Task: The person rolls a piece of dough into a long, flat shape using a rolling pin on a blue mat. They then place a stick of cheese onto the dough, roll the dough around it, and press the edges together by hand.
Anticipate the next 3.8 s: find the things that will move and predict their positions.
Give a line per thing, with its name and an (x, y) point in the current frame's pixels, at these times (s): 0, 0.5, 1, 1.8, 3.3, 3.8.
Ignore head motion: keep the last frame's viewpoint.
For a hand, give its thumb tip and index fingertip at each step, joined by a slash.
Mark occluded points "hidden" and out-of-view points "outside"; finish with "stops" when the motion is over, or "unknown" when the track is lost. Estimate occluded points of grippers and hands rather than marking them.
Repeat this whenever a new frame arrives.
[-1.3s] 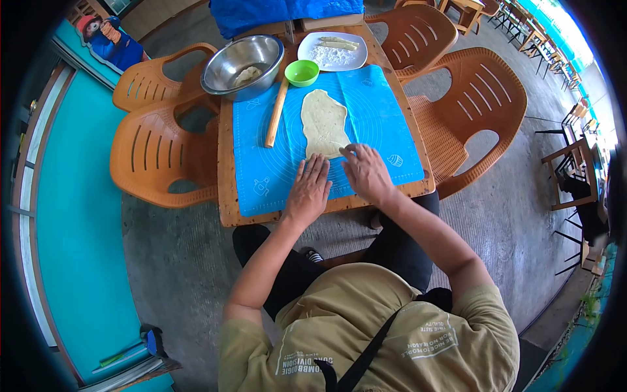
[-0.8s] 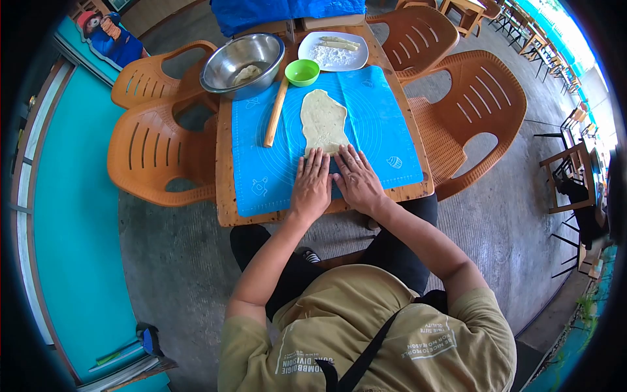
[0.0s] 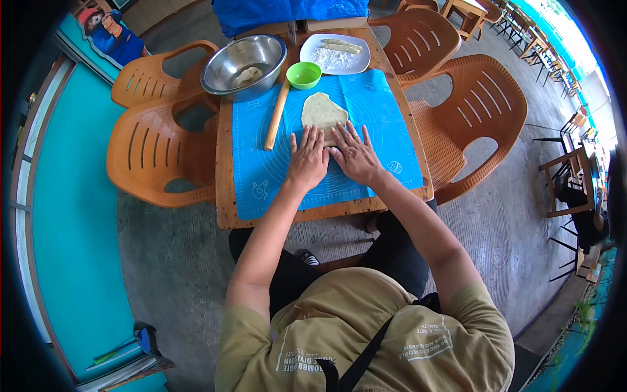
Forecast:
pale piece of dough: (324, 119) (323, 120) (322, 115) (322, 110) (319, 99) (318, 97)
left hand: (327, 146)/(319, 127) (322, 169)/(316, 146) (321, 148)/(313, 128) (321, 146)/(316, 125) (313, 107)/(305, 92) (313, 117)/(309, 98)
right hand: (332, 148)/(336, 126) (334, 171)/(336, 147) (332, 146)/(335, 124) (329, 148)/(332, 127) (325, 109)/(332, 92) (325, 112)/(329, 94)

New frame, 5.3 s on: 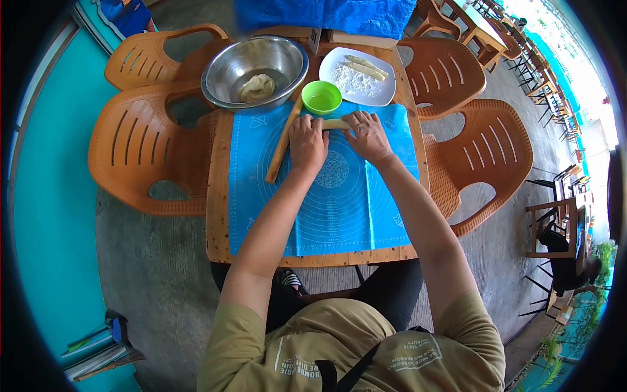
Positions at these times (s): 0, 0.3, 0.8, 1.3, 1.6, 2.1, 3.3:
pale piece of dough: (335, 123) (331, 127) (330, 130) (330, 133) (330, 148) (334, 189) (332, 165)
left hand: (326, 131)/(319, 117) (326, 132)/(320, 116) (324, 131)/(321, 118) (319, 133)/(316, 119) (323, 145)/(321, 133) (338, 189)/(329, 191) (333, 158)/(335, 166)
right hand: (345, 129)/(345, 117) (341, 133)/(340, 124) (332, 133)/(330, 122) (335, 128)/(339, 117) (338, 136)/(341, 134) (341, 182)/(343, 178) (338, 177)/(330, 154)

